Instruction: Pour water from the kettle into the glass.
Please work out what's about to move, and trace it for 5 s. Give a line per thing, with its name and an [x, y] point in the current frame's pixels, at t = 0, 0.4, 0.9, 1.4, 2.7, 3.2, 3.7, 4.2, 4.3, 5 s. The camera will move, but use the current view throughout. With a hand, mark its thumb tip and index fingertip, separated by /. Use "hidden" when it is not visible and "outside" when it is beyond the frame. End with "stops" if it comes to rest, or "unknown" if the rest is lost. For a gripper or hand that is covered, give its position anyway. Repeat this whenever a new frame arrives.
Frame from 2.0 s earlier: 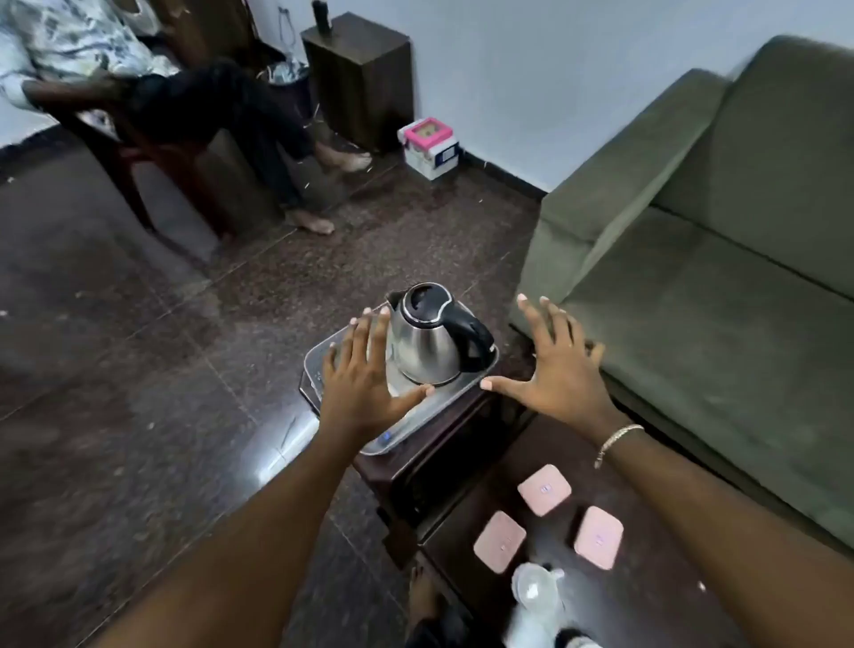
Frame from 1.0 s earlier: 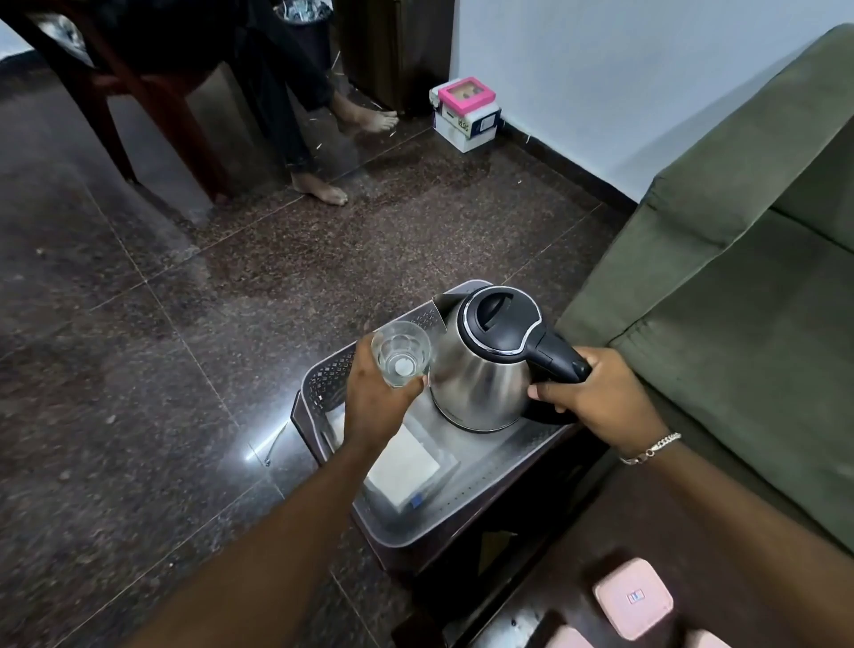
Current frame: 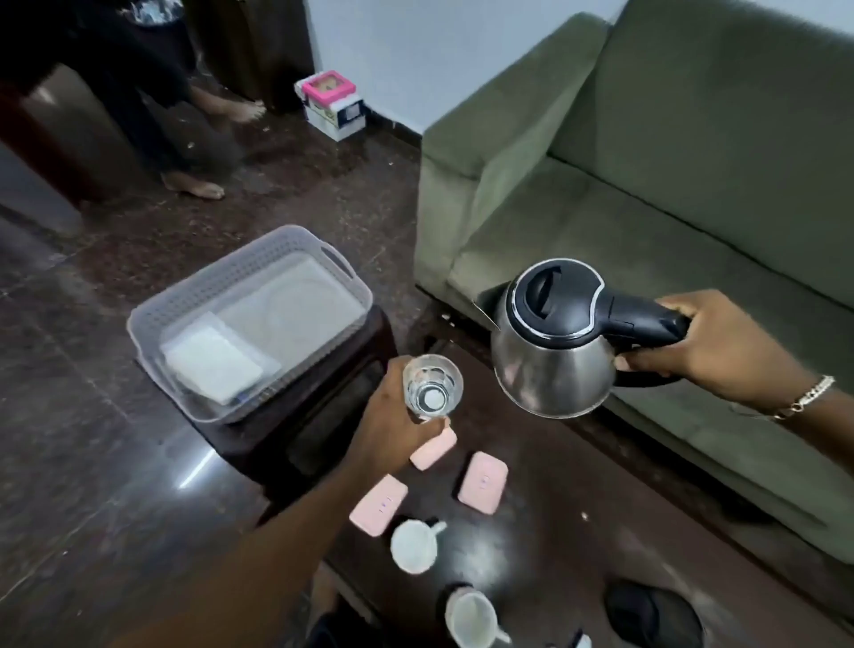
steel electric kettle: [558, 341] [711, 474] [734, 555] [765, 563] outside outside outside outside outside [765, 555]
clear drinking glass: [432, 387] [548, 505] [564, 528] [575, 529] [574, 529] [574, 531] [572, 530] [569, 528] stops
left hand: [447, 426]/[426, 372] [556, 547]/[543, 479] [566, 565]/[561, 507] [577, 567]/[577, 511] [592, 576]/[589, 518] [591, 575]/[594, 523] [588, 574]/[591, 521] [591, 574]/[588, 518] [590, 574]/[586, 516] [581, 584]/[558, 488]
right hand: [619, 370]/[627, 350] [767, 490]/[780, 475] [743, 583]/[791, 552] [743, 579]/[801, 556] outside outside outside [840, 580]/outside [831, 581]/outside [749, 564]/[797, 546]

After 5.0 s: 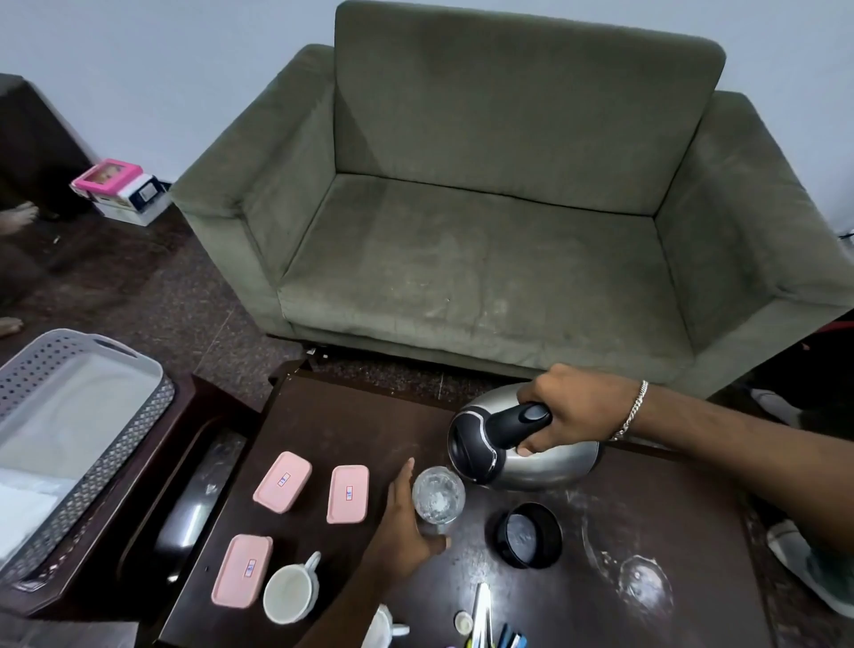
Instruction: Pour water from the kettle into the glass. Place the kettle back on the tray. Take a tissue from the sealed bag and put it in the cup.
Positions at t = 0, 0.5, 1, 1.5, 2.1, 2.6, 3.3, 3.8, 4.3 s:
steel electric kettle: [523, 438] [433, 403] [206, 366] [73, 366] [98, 379] [98, 373] [91, 382] stops
clear zip bag with blue seal: [27, 508] [27, 508] [27, 508] [27, 508] [27, 508] [27, 508] [22, 497] [39, 456] [224, 416]
left hand: [450, 541]/[411, 464] [402, 455]/[358, 385] [120, 413]/[75, 346] outside [6, 408]/outside [41, 526]/[25, 437] outside outside [149, 413]/[142, 422]
right hand: [517, 452]/[543, 419] [430, 400]/[475, 382] [144, 354]/[197, 337] outside/[51, 339] [29, 359]/[64, 348] [48, 358]/[91, 344] outside [17, 451]/[10, 432] [202, 409]/[228, 376]

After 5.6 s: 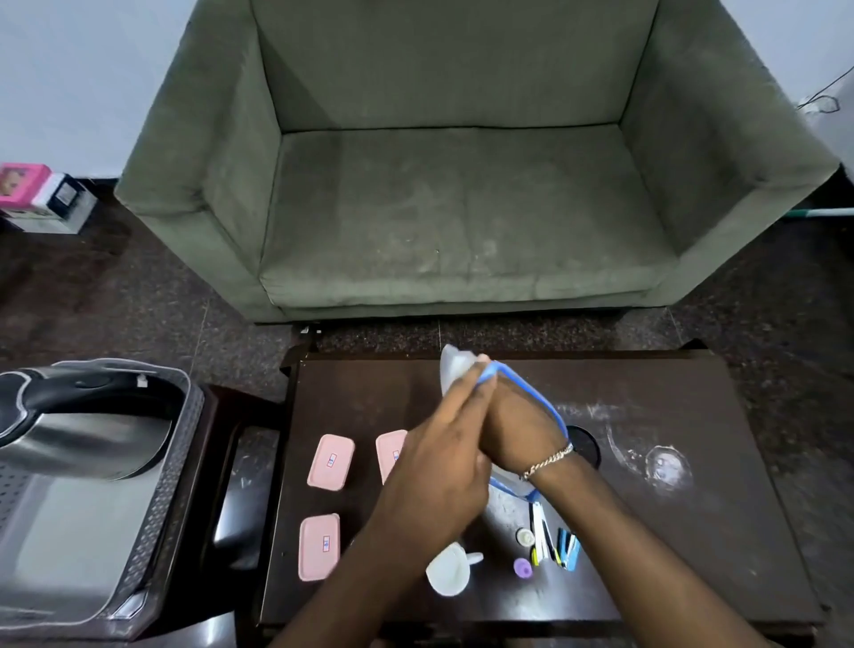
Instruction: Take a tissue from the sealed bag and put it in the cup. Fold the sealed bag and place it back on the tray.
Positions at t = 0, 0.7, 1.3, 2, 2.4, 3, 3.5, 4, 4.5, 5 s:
clear zip bag with blue seal: [491, 414] [469, 422] [482, 434] [460, 409] [473, 352] [469, 391] [473, 391] [443, 418] [374, 423] [295, 440]
white tissue: hidden [544, 432] [615, 453] [580, 454] stops
left hand: [468, 457]/[500, 372] [452, 428]/[467, 363] [451, 434]/[465, 372] [446, 387]/[423, 360] [431, 391]/[402, 340] [423, 397]/[413, 354] [438, 396]/[415, 373] [411, 428]/[411, 381] [358, 444]/[356, 419] [288, 459]/[273, 411]
right hand: [474, 403]/[463, 391] [576, 424]/[573, 418] [643, 454]/[633, 452] [494, 441]/[492, 430] [523, 294]/[537, 239] [518, 396]/[521, 350] [526, 360]/[551, 384] [465, 420]/[456, 384] [399, 422]/[383, 399] [313, 453]/[282, 413]

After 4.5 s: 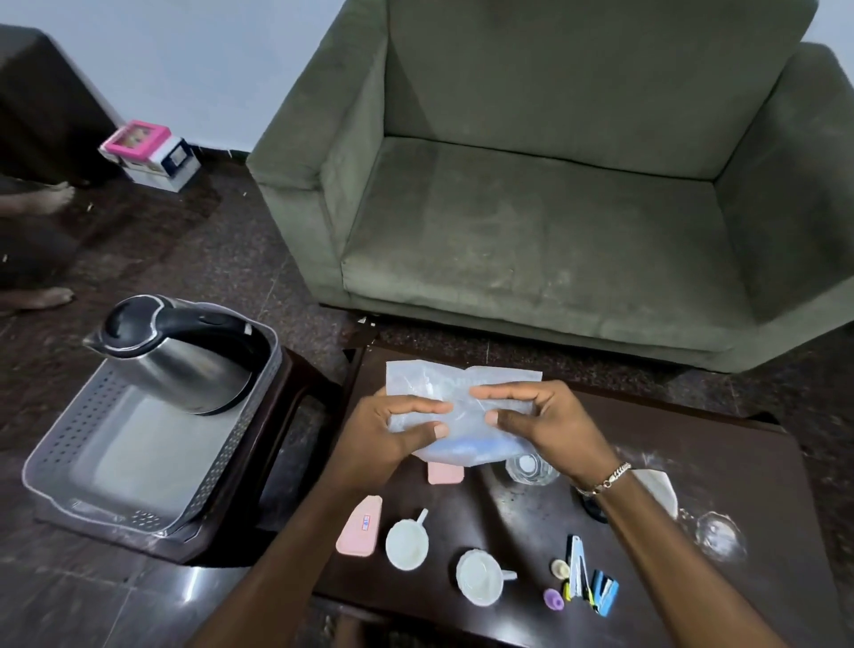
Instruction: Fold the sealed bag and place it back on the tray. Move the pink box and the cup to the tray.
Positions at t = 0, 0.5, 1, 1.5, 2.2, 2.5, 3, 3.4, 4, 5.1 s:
clear zip bag with blue seal: [462, 412] [385, 411] [277, 412] [133, 453] [150, 466] [151, 465] [148, 464] [139, 463] stops
small pink box: [377, 447] [377, 447] [377, 447] [377, 447] [377, 447] [377, 447] [377, 447] [377, 447] [402, 451] [126, 462]
small pink box: [446, 470] [446, 470] [446, 470] [446, 470] [446, 470] [446, 470] [446, 470] [446, 470] [444, 456] [159, 462]
left hand: [445, 427]/[448, 404] [376, 426]/[372, 379] [237, 415]/[247, 387] [91, 465]/[100, 427] [142, 484]/[156, 441] [141, 503]/[151, 437] [144, 483]/[140, 425] [314, 467]/[315, 427] [384, 481]/[404, 423] [124, 465]/[122, 442]
right hand: [487, 416]/[476, 391] [400, 426]/[380, 382] [297, 411]/[281, 378] [167, 469]/[166, 446] [145, 485]/[140, 475] [163, 498]/[158, 491] [155, 496]/[143, 476] [378, 471]/[376, 445] [444, 482]/[449, 425] [140, 499]/[185, 434]

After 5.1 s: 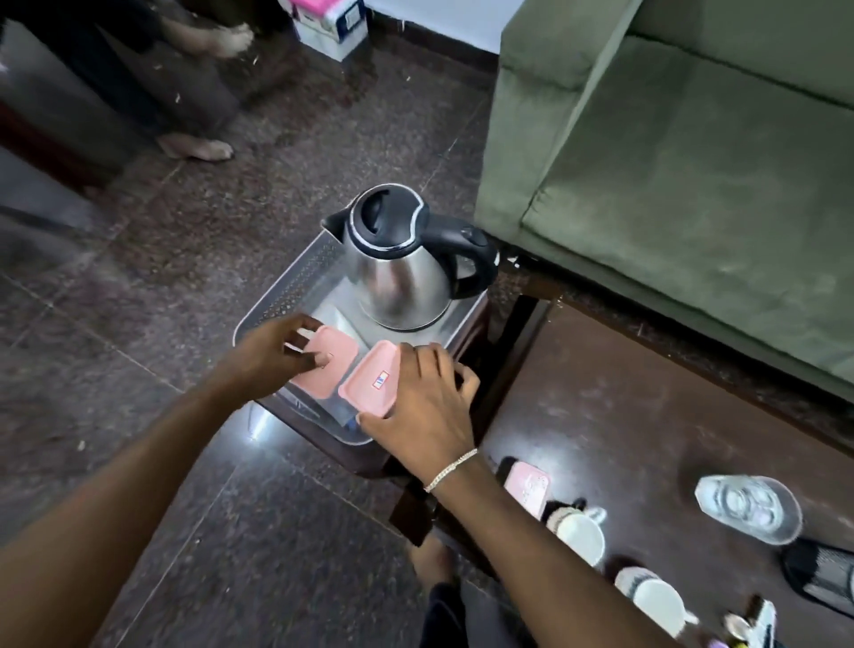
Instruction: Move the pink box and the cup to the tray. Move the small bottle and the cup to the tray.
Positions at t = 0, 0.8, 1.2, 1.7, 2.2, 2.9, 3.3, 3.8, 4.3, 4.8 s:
small pink box: [526, 489] [526, 489] [526, 489] [522, 491] [304, 339] [301, 332] [303, 330] [290, 340] stops
white cup: [578, 536] [578, 536] [578, 536] [568, 519] [440, 368] [401, 351] [401, 347] stops
left hand: [324, 363]/[321, 337] [361, 354]/[351, 316] [514, 519]/[521, 442] [510, 523]/[537, 452] [279, 386]/[329, 309] [271, 362]/[326, 311] [270, 351]/[329, 296] [504, 432]/[517, 398] [654, 644]/[675, 565] [659, 631]/[672, 582]
right hand: [359, 416]/[400, 357] [393, 427]/[422, 376] [557, 550]/[567, 492] [573, 557]/[574, 494] [435, 399]/[449, 328] [409, 375]/[406, 325] [410, 375]/[403, 322] [578, 499]/[585, 463] [770, 647]/[761, 614] [738, 644]/[746, 626]

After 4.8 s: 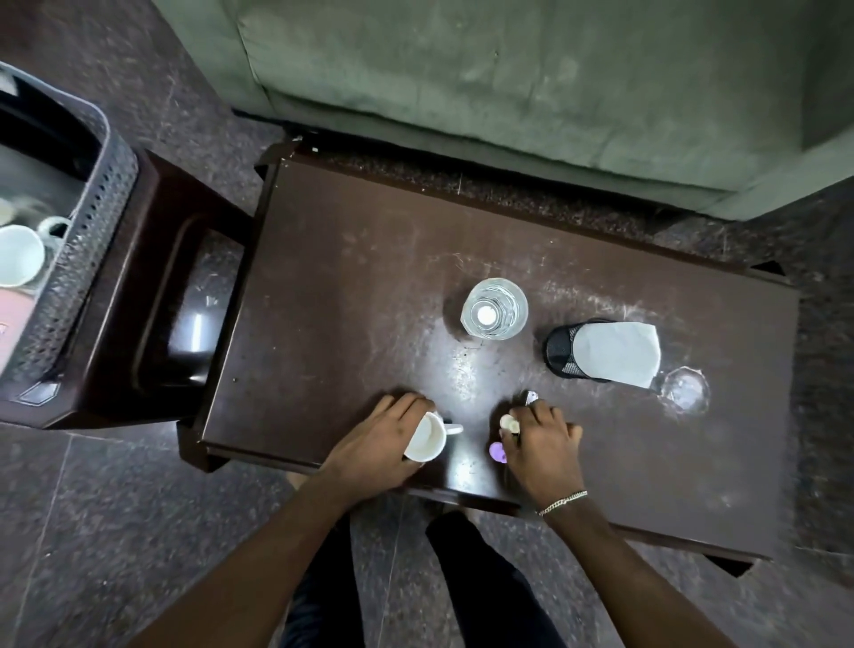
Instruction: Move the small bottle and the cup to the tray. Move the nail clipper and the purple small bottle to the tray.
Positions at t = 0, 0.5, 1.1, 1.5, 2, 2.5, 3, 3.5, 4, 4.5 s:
white cup: [424, 436] [238, 382] outside outside outside outside outside outside hidden hidden
small cream-capped bottle: [510, 424] [373, 364] outside outside outside outside outside outside hidden hidden
left hand: [425, 455]/[435, 408] [274, 402]/[273, 337] outside outside outside outside outside [88, 320]/[47, 235] [461, 433]/[456, 381] [506, 468]/[505, 455]
right hand: [510, 438]/[518, 420] [374, 378]/[373, 360] outside outside outside outside outside [141, 324]/[162, 235] [529, 408]/[521, 382] [532, 416]/[509, 404]

